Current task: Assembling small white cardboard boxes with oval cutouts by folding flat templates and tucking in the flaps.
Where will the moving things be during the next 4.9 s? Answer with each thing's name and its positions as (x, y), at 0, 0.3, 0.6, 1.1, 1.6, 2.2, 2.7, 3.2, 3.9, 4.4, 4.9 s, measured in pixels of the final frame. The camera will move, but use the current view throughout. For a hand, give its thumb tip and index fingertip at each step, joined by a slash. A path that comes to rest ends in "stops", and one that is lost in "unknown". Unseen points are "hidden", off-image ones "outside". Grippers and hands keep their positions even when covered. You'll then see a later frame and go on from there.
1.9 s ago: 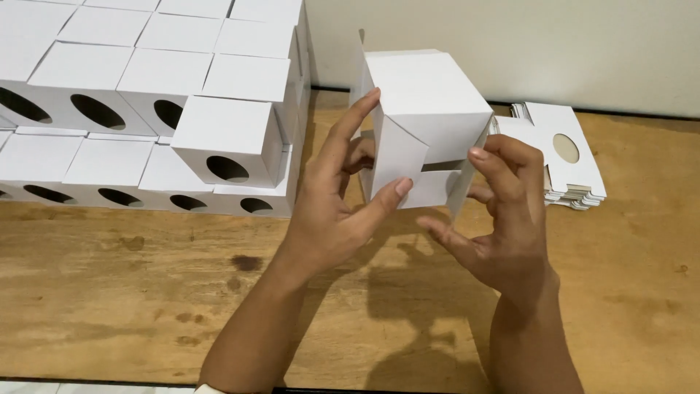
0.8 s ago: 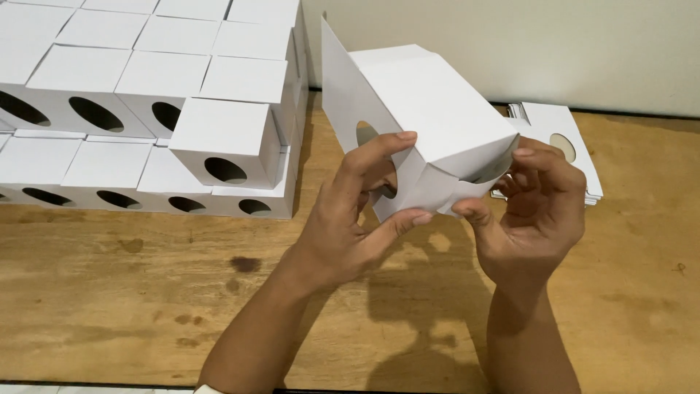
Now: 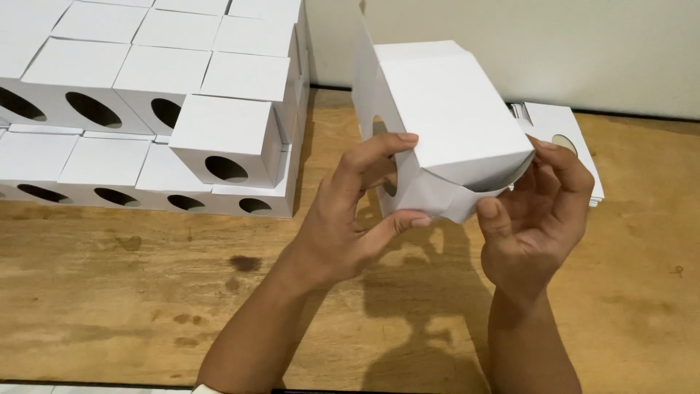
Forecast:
white cardboard box with oval cutout: (443, 131) (453, 130) (456, 124) (466, 121) (457, 128) (434, 153) (462, 160) (457, 219) (472, 250) (459, 251) (454, 248)
left hand: (426, 217)/(406, 143) (430, 210)/(418, 147) (423, 211)/(405, 153) (431, 213)/(401, 160) (423, 215)/(407, 153) (422, 198)/(440, 188) (440, 232)/(439, 202) (418, 276)/(412, 139) (425, 315)/(444, 210) (423, 309)/(439, 223) (420, 303)/(442, 218)
right hand: (488, 205)/(540, 147) (462, 203)/(549, 165) (471, 212)/(543, 150) (481, 192)/(488, 215) (468, 195)/(508, 142) (453, 205)/(456, 174) (507, 243)/(534, 149) (515, 285)/(583, 156) (564, 297)/(581, 199) (539, 277)/(561, 182) (546, 241)/(493, 220)

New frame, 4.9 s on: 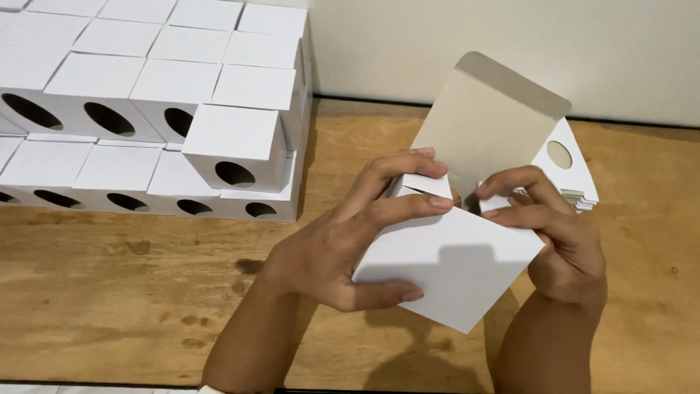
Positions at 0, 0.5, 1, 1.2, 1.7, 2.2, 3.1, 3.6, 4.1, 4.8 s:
white cardboard box with oval cutout: (454, 241) (451, 196) (439, 181) (437, 179) (428, 198) (428, 200) (434, 201) (434, 199) (434, 192) (441, 185)
left hand: (423, 289)/(443, 209) (439, 244)/(455, 189) (448, 238)/(443, 217) (446, 244)/(440, 224) (438, 234)/(428, 221) (439, 235)/(426, 218) (448, 244)/(402, 217) (442, 232)/(415, 214) (449, 238)/(423, 210) (451, 244)/(428, 215)
right hand: (539, 235)/(490, 217) (515, 231)/(485, 205) (454, 225)/(448, 201) (452, 226)/(447, 204) (486, 195)/(462, 198) (481, 198)/(463, 203) (471, 206)/(458, 214) (466, 200)/(451, 210) (475, 203)/(455, 217) (482, 204)/(472, 213)

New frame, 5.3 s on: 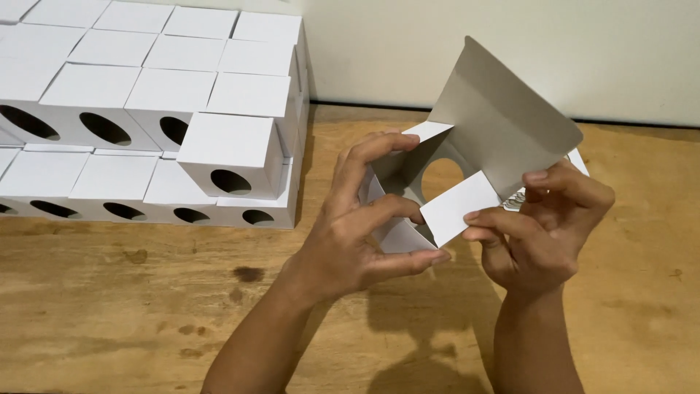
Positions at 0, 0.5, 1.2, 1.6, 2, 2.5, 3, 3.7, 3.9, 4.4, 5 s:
white cardboard box with oval cutout: (435, 192) (434, 197) (431, 238) (422, 240) (418, 238) (425, 249) (420, 254) (417, 236) (417, 238) (416, 234) (416, 233)
left hand: (446, 254)/(425, 220) (446, 255)/(425, 214) (430, 277)/(419, 246) (430, 284)/(413, 255) (426, 287)/(413, 252) (407, 280)/(394, 249) (401, 258)/(397, 224) (408, 283)/(411, 259) (408, 283)/(414, 257) (414, 279)/(419, 257) (416, 280)/(419, 257)
right hand: (481, 225)/(471, 216) (491, 200)/(480, 210) (456, 254)/(458, 251) (449, 258)/(450, 257) (448, 258)/(447, 254) (452, 262)/(451, 250) (476, 256)/(473, 246) (421, 270)/(417, 265) (422, 269)/(421, 264) (431, 265)/(426, 267) (425, 270)/(420, 273)

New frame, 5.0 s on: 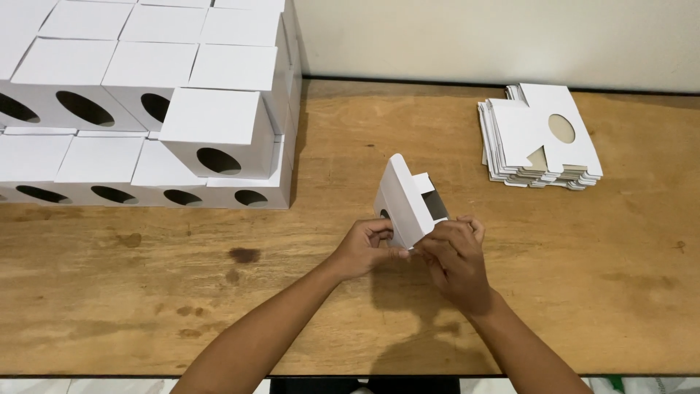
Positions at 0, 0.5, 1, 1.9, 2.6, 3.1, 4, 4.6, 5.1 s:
white cardboard box with oval cutout: (411, 208) (411, 207) (411, 207) (413, 208) (411, 208) (409, 219) (403, 245) (397, 235) (401, 238)
left hand: (412, 256)/(415, 232) (411, 254)/(414, 232) (411, 252)/(412, 233) (417, 253)/(418, 236) (410, 253)/(417, 227) (396, 239)/(405, 215) (367, 266)/(389, 223) (385, 266)/(391, 245) (386, 277)/(385, 228)
right hand: (421, 246)/(416, 248) (431, 238)/(428, 238) (422, 241)/(422, 240) (428, 239)/(435, 237) (430, 250)/(451, 240) (416, 264)/(442, 250) (426, 311)/(428, 230) (406, 265)/(402, 236) (414, 271)/(410, 238)

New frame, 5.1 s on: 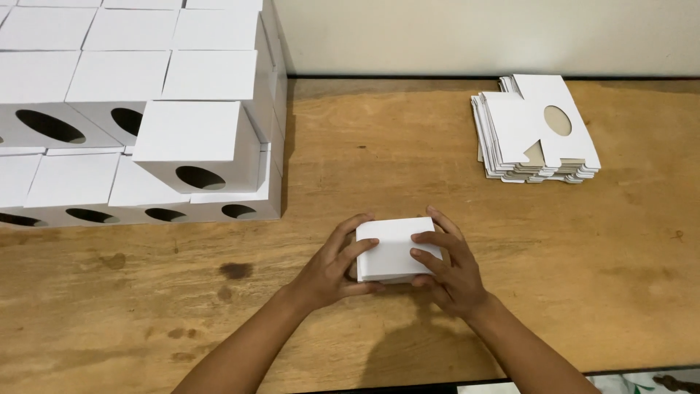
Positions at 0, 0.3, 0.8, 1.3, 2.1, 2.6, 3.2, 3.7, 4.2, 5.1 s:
white cardboard box with oval cutout: (398, 250) (398, 253) (394, 251) (393, 249) (388, 225) (387, 229) (381, 222) (277, 142) (213, 143) (202, 141)
white cardboard box with oval cutout: (198, 146) (198, 146) (198, 146) (198, 146) (198, 146) (198, 146) (198, 146) (175, 150) (105, 149) (94, 152)
left hand: (384, 289)/(380, 240) (382, 288)/(385, 250) (373, 273)/(395, 263) (370, 260)/(381, 234) (370, 250)/(372, 247) (369, 261)/(375, 231) (352, 257)/(349, 222) (204, 210)/(161, 177) (196, 208)/(144, 173) (185, 199)/(129, 175)
right hand: (413, 284)/(408, 251) (410, 286)/(399, 268) (408, 283)/(399, 271) (418, 298)/(407, 258) (419, 249)/(412, 245) (418, 251)/(414, 247) (405, 264)/(410, 219) (306, 184)/(302, 133) (230, 178)/(217, 125) (226, 174)/(211, 136)

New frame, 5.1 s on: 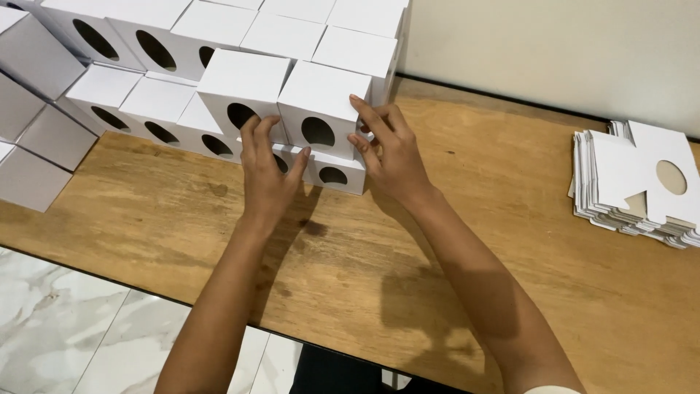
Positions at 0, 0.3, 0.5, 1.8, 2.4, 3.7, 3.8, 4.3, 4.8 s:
white cardboard box with oval cutout: (325, 107) (310, 104) (304, 106) stops
white cardboard box with oval cutout: (246, 93) (236, 88) (231, 87) hidden hidden hidden hidden (320, 108) (320, 108)
flat white cardboard box template: (645, 175) (645, 175) (645, 175) (645, 175) (645, 175) (631, 176) (625, 172) (625, 188) (628, 166)
left hand: (307, 149)/(276, 115) (297, 144)/(261, 114) (293, 144)/(251, 112) (599, 225)/(610, 200) (584, 232)/(602, 204) (607, 216)/(615, 159) (609, 215)/(630, 157) (640, 191)/(664, 143) (601, 232)/(647, 131)
right hand: (351, 135)/(352, 98) (341, 135)/(344, 94) (358, 128)/(372, 94) (600, 231)/(618, 213) (589, 231)/(604, 207) (622, 230)/(653, 212) (633, 230)/(670, 215) outside outside

